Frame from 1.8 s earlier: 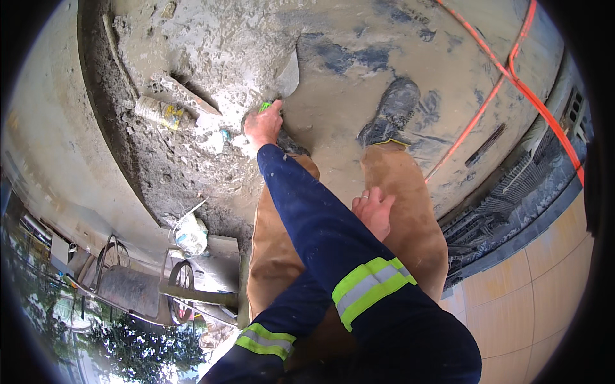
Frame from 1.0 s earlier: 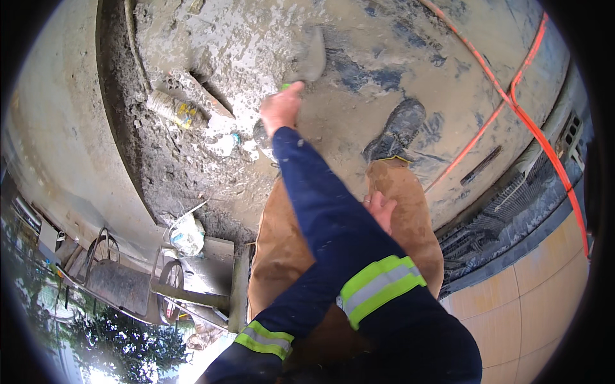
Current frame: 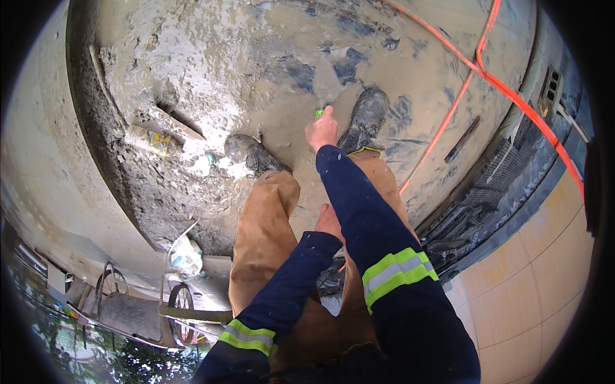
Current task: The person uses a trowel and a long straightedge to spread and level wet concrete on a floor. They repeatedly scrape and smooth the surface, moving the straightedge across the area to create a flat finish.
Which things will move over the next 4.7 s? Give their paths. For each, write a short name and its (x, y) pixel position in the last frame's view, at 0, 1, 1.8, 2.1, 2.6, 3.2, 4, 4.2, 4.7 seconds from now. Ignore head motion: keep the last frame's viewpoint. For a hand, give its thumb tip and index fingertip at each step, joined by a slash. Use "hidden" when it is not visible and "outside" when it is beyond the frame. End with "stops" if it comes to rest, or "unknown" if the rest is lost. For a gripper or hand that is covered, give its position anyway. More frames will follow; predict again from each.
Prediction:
trowel with green handle: (325, 91) (342, 77) (365, 79) (350, 83) (342, 76) (295, 98) (338, 128) (440, 155) (503, 183)
left hand: (354, 221)/(356, 202) (348, 219)/(350, 209) (343, 217)/(347, 206) (342, 215)/(351, 201) (344, 214)/(346, 201) (350, 227)/(349, 217) (288, 221)/(291, 205) (232, 244)/(233, 224) (275, 282)/(266, 242)
right hand: (316, 121)/(325, 115) (334, 102)/(343, 98) (349, 104)/(353, 102) (351, 107)/(355, 106) (335, 101)/(339, 99) (290, 130)/(298, 124) (331, 150)/(337, 141) (427, 173)/(432, 167) (496, 190)/(484, 195)

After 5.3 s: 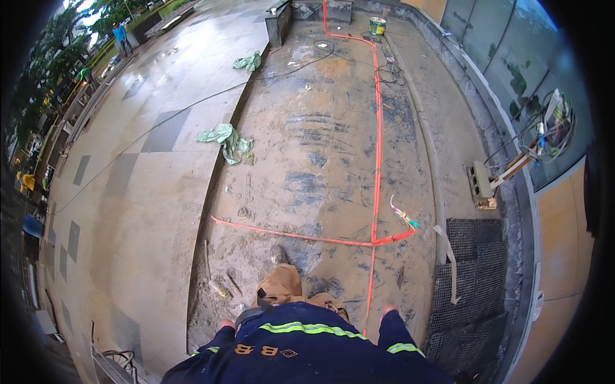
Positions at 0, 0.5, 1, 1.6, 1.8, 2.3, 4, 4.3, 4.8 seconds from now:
trowel with green handle: (352, 275) (360, 268) (365, 244) (388, 155) (386, 114) (376, 176) (400, 115) (390, 95) (402, 74)
left hand: (236, 323)/(232, 324) (222, 230)/(223, 228) (237, 198)/(238, 200) (248, 166)/(247, 167) (264, 145)/(263, 145) (253, 134)/(252, 135) (322, 75)/(321, 77) (327, 60)/(326, 63) (331, 48)/(331, 50)
right hand: (380, 315)/(385, 310) (349, 279)/(350, 282) (352, 249)/(356, 256) (375, 161)/(375, 163) (379, 123)/(381, 125) (365, 178)/(367, 182) (391, 115)/(392, 116) (383, 94)/(383, 95) (398, 74)/(399, 76)

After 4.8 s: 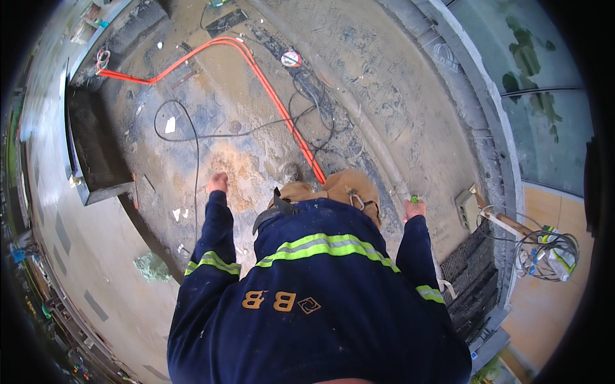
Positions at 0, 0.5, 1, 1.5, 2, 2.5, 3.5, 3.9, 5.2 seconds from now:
trowel with green handle: (415, 189) (428, 175) (445, 166) hidden hidden hidden (411, 142) (384, 142) hidden
coiled black cable: (312, 113) (312, 113) (312, 113) (312, 113) (329, 134) (323, 140) (222, 80) (96, 86) hidden
left hand: (230, 176)/(231, 174) (258, 233)/(258, 236) (309, 118)/(305, 112) (318, 162)/(314, 157) (322, 149)/(321, 148) (317, 155)/(315, 152) (166, 88)/(156, 105) (49, 129)/(49, 148) unknown
right hand: (409, 202)/(412, 207) (420, 187)/(421, 192) (437, 176)/(439, 181) (396, 240)/(400, 243) (389, 233)/(393, 237) (395, 235)/(399, 238) (408, 154)/(412, 155) (380, 154)/(381, 159) (268, 54)/(272, 60)

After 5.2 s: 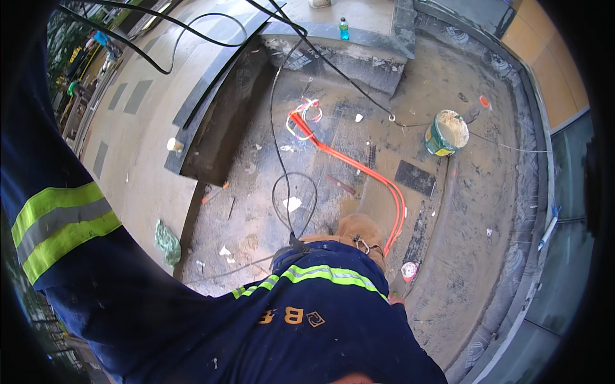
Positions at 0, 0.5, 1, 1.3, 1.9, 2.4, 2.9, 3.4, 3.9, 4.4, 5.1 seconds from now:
trowel with green handle: hidden (418, 205) (418, 194) (363, 259) (258, 262) (252, 306) (220, 233) (233, 314) (248, 295) (214, 358) (218, 359)
coiled black cable: hidden outside outside (264, 25) (287, 76) hidden hidden hidden hidden hidden hidden
right hand: (394, 288)/(389, 294) (422, 212)/(421, 214) (409, 200)/(412, 202) (349, 254)/(345, 261) (253, 258)/(248, 259) (256, 299)/(251, 290) (225, 231)/(221, 232) (237, 307)/(233, 298) (255, 294)/(254, 289) (219, 354)/(219, 350) (224, 358)/(221, 355)

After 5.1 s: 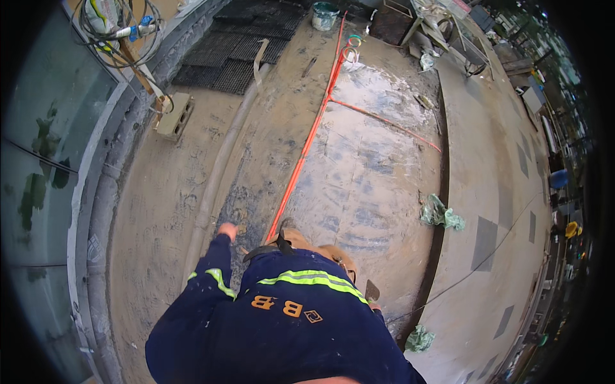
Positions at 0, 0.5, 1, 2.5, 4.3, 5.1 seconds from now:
trowel with green handle: (372, 293) (391, 201) (384, 110) (258, 190) (272, 159) (306, 115)
dark brown stick hand broom: (309, 66) (309, 66) (309, 66) (309, 66) (309, 66) (315, 77)
left hand: (232, 236)/(233, 231) (263, 190)/(259, 193) (275, 222)/(274, 223) (318, 171)/(316, 171) (280, 159)/(284, 165) (314, 108)/(313, 114)
right hand: (361, 304)/(365, 306) (387, 213)/(388, 217) (385, 113)/(389, 124) (263, 190)/(263, 188) (333, 86)/(335, 83) (318, 72)/(314, 72)

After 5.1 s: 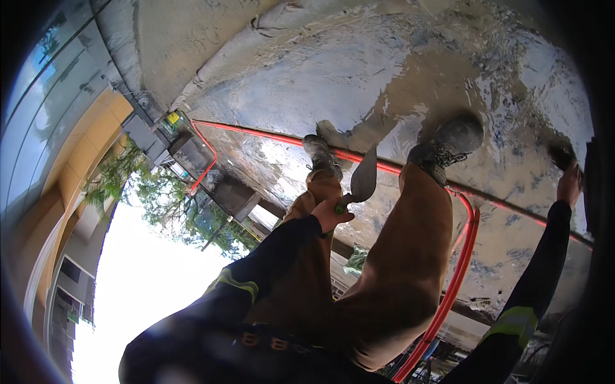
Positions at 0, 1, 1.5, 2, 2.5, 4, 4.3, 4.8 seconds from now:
trowel with green handle: (360, 182) (242, 187) (223, 184) (233, 176) (247, 155) (237, 157) (236, 153) (246, 183)
dark brown stick hand broom: (562, 156) (246, 186) (228, 180) (338, 107) (264, 74) (229, 103) stops
flat mud-coated slat: hidden hidden hidden hidden hidden (236, 89) (224, 96) hidden
left hand: (354, 215)/(344, 209) (254, 222)/(257, 210) (235, 217)/(235, 203) (239, 192)/(238, 187) (255, 169)/(252, 167) (236, 157)/(237, 159) (236, 154)/(236, 156) (248, 183)/(251, 184)
right hand: (572, 169)/(576, 157) (238, 165)/(246, 158) (235, 202)/(242, 199) (339, 143)/(356, 144) (272, 92)/(282, 85) (236, 86)/(233, 81) (223, 93)/(221, 89) (168, 135)/(176, 129)

